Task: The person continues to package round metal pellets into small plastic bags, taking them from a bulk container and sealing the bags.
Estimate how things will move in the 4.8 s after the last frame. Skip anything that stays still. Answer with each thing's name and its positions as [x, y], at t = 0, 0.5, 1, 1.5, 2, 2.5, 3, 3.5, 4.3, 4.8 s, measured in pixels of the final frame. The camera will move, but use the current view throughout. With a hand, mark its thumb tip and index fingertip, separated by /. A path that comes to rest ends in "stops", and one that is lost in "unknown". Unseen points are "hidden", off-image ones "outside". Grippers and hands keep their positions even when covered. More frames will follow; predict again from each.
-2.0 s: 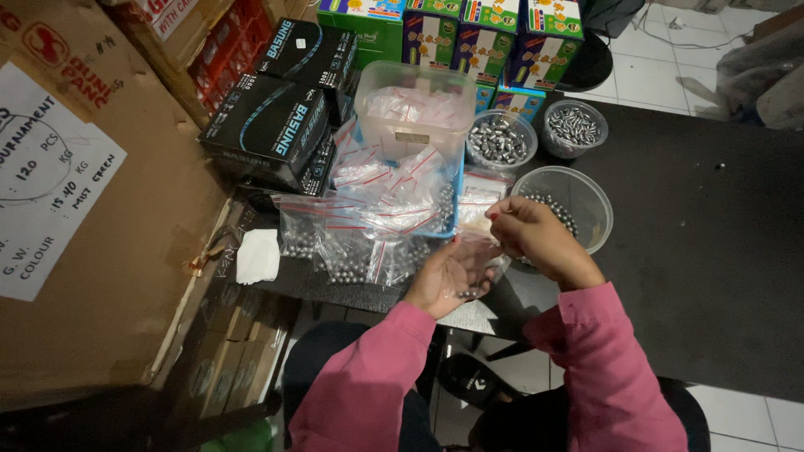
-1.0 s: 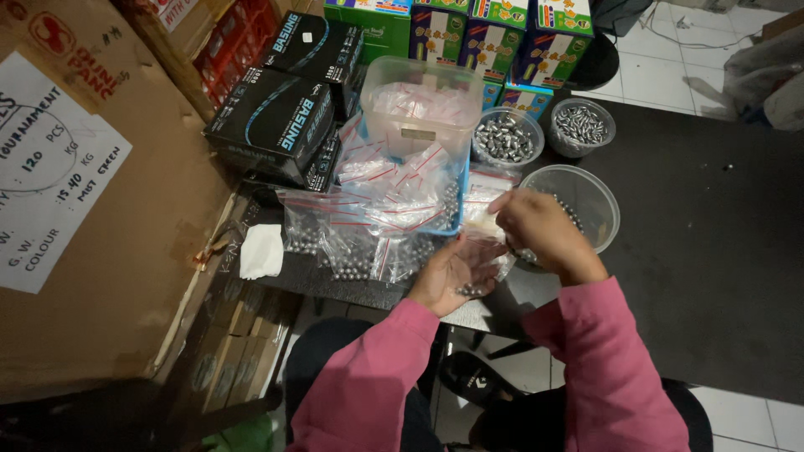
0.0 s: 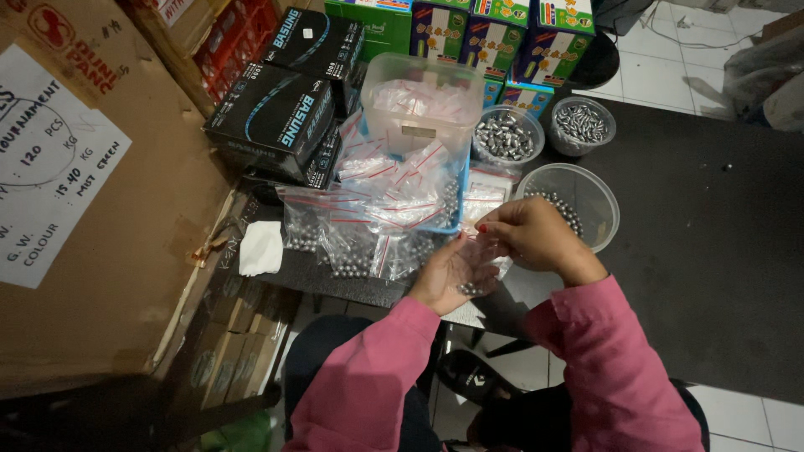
small clear zip bag with metal pellets: [479, 265] [479, 265] [478, 266] [478, 266] [525, 257] [556, 263] [566, 267] [563, 269] [577, 275] [539, 277]
left hand: [463, 233]/[492, 243] [465, 232]/[496, 240] [465, 232]/[495, 241] [462, 230]/[499, 240] [477, 238]/[527, 241] [536, 272]/[539, 268] [541, 279]/[545, 266] [549, 290]/[547, 272] [553, 298]/[553, 272] [534, 273]/[533, 272]
right hand: [483, 230]/[478, 232] [490, 229]/[480, 234] [479, 238]/[478, 237] [535, 206]/[530, 208] [534, 245]/[541, 251] [573, 247]/[582, 256] [590, 250]/[599, 257] [590, 253]/[596, 259] [591, 263]/[595, 267] [537, 284]/[546, 291]

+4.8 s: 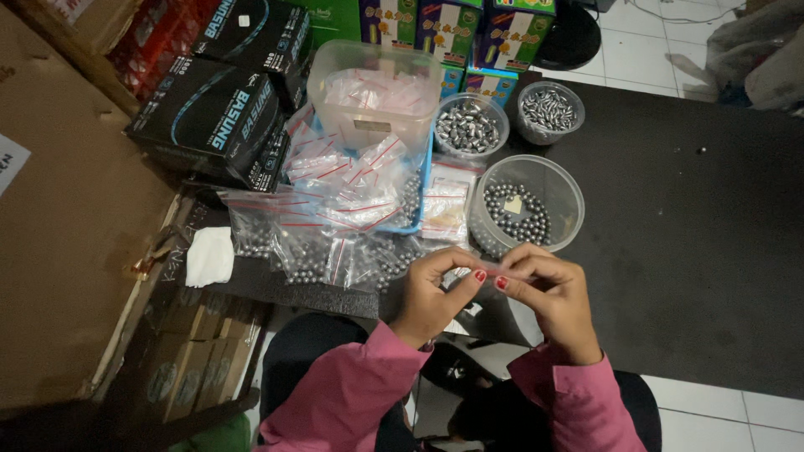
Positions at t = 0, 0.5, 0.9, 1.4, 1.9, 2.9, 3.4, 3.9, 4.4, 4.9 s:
small clear zip bag with metal pellets: [494, 276] [479, 288] [466, 292] [456, 289] [396, 262] hidden hidden hidden [381, 259] [381, 259]
small clear zip bag with red seal: hidden hidden hidden hidden hidden [442, 223] [443, 226] [442, 230] [490, 243] [497, 267]
left hand: [486, 272]/[487, 271] [483, 282]/[481, 289] [461, 286]/[456, 287] [447, 290]/[443, 288] [383, 246]/[382, 231] [429, 249]/[421, 229] [435, 237]/[430, 232] [423, 228]/[411, 194] [482, 273]/[448, 223] [452, 255]/[456, 239]
right hand: [492, 283]/[502, 290] [483, 290]/[488, 289] [472, 296]/[483, 290] [470, 291]/[468, 283] [452, 267]/[446, 256] [461, 268]/[453, 238] [452, 274]/[445, 248] [460, 262]/[458, 251] [504, 259]/[500, 268] [543, 258]/[533, 272]

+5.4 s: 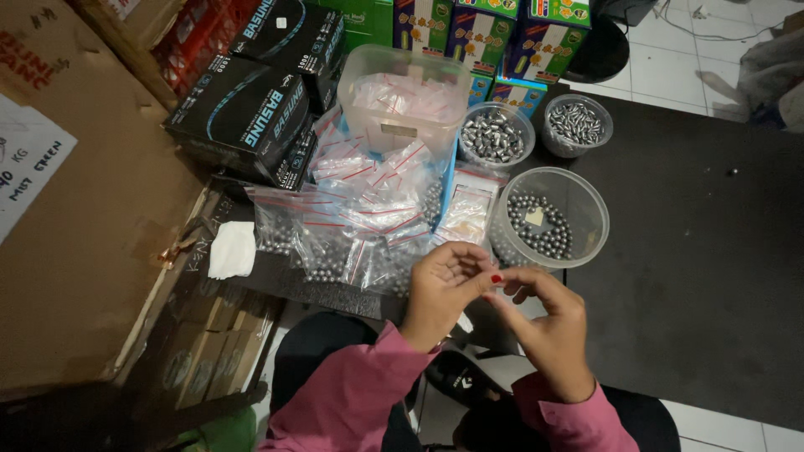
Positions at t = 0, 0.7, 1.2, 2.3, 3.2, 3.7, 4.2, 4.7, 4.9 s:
small clear zip bag with red seal: [502, 284] [510, 272] [485, 271] [483, 294] [480, 300] [463, 267] [470, 269] [476, 274] [475, 275]
handful of round metal pellets: hidden hidden hidden hidden hidden [550, 221] [548, 236] [511, 265] [496, 277]
left hand: [499, 278]/[485, 259] [502, 280]/[502, 267] [470, 272]/[486, 259] [483, 275]/[505, 260] [480, 268]/[500, 259] [445, 229]/[494, 237] [454, 234]/[493, 241] [472, 247]/[507, 253] [468, 246]/[503, 256]
right hand: [486, 294]/[495, 278] [504, 289]/[518, 271] [509, 288]/[488, 277] [515, 216]/[521, 203] [512, 243]/[508, 243] [547, 206]/[528, 206] [531, 214]/[520, 217] [489, 250]/[490, 265] [504, 250]/[493, 259]

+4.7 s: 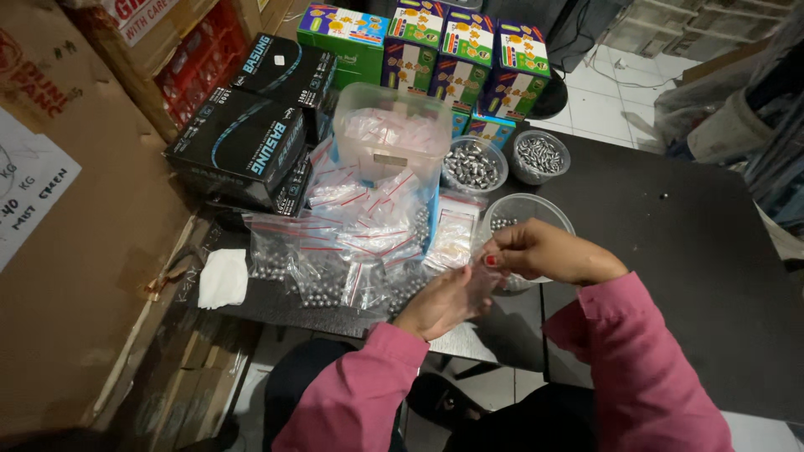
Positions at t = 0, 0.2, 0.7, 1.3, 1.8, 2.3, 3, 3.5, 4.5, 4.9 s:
small clear zip bag with red seal: [475, 286] [473, 287] [469, 290] [456, 280] stops
handful of round metal pellets: [501, 278] [489, 289] [458, 318] [453, 307] stops
left hand: [469, 262]/[499, 267] [465, 261]/[496, 269] [466, 264]/[492, 272] [432, 243]/[473, 245] [429, 241]/[477, 248] [448, 250]/[482, 251] [455, 247]/[478, 254] stops
right hand: [486, 263]/[488, 276] [500, 263]/[490, 272] [493, 259]/[481, 272] [540, 228]/[530, 211] [516, 222]/[501, 218] [483, 241]/[477, 240] [496, 232]/[479, 232] [477, 241]/[473, 246] [472, 252]/[469, 251] [495, 229]/[487, 238]

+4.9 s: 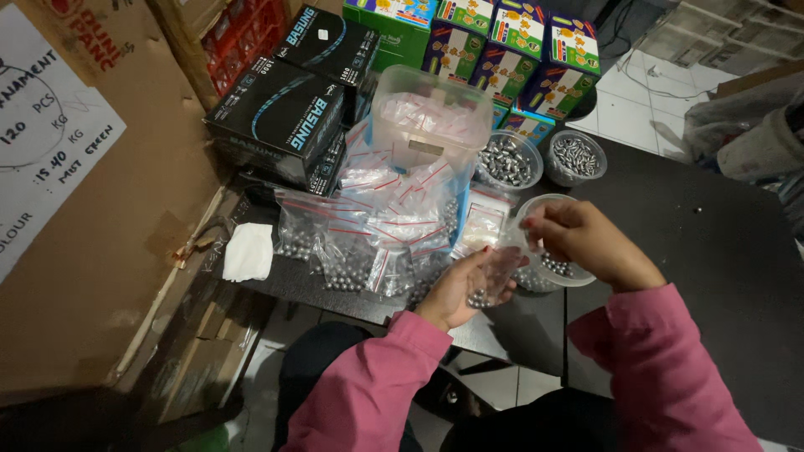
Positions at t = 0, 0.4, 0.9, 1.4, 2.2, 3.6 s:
small clear zip bag with red seal: [492, 276] [491, 276] [486, 273] [505, 246] stops
handful of round metal pellets: [480, 300] [479, 298] [473, 296] [482, 248] [497, 256] [490, 252]
left hand: [490, 245]/[510, 257] [489, 246]/[513, 256] [481, 239]/[518, 248] [487, 251]/[503, 229] [506, 261]/[506, 246] [498, 258]/[498, 240]
right hand: [534, 228]/[524, 237] [527, 223]/[524, 242] [534, 214]/[532, 217] [522, 228]/[528, 219] [539, 221]/[545, 216] [528, 224]/[534, 214]

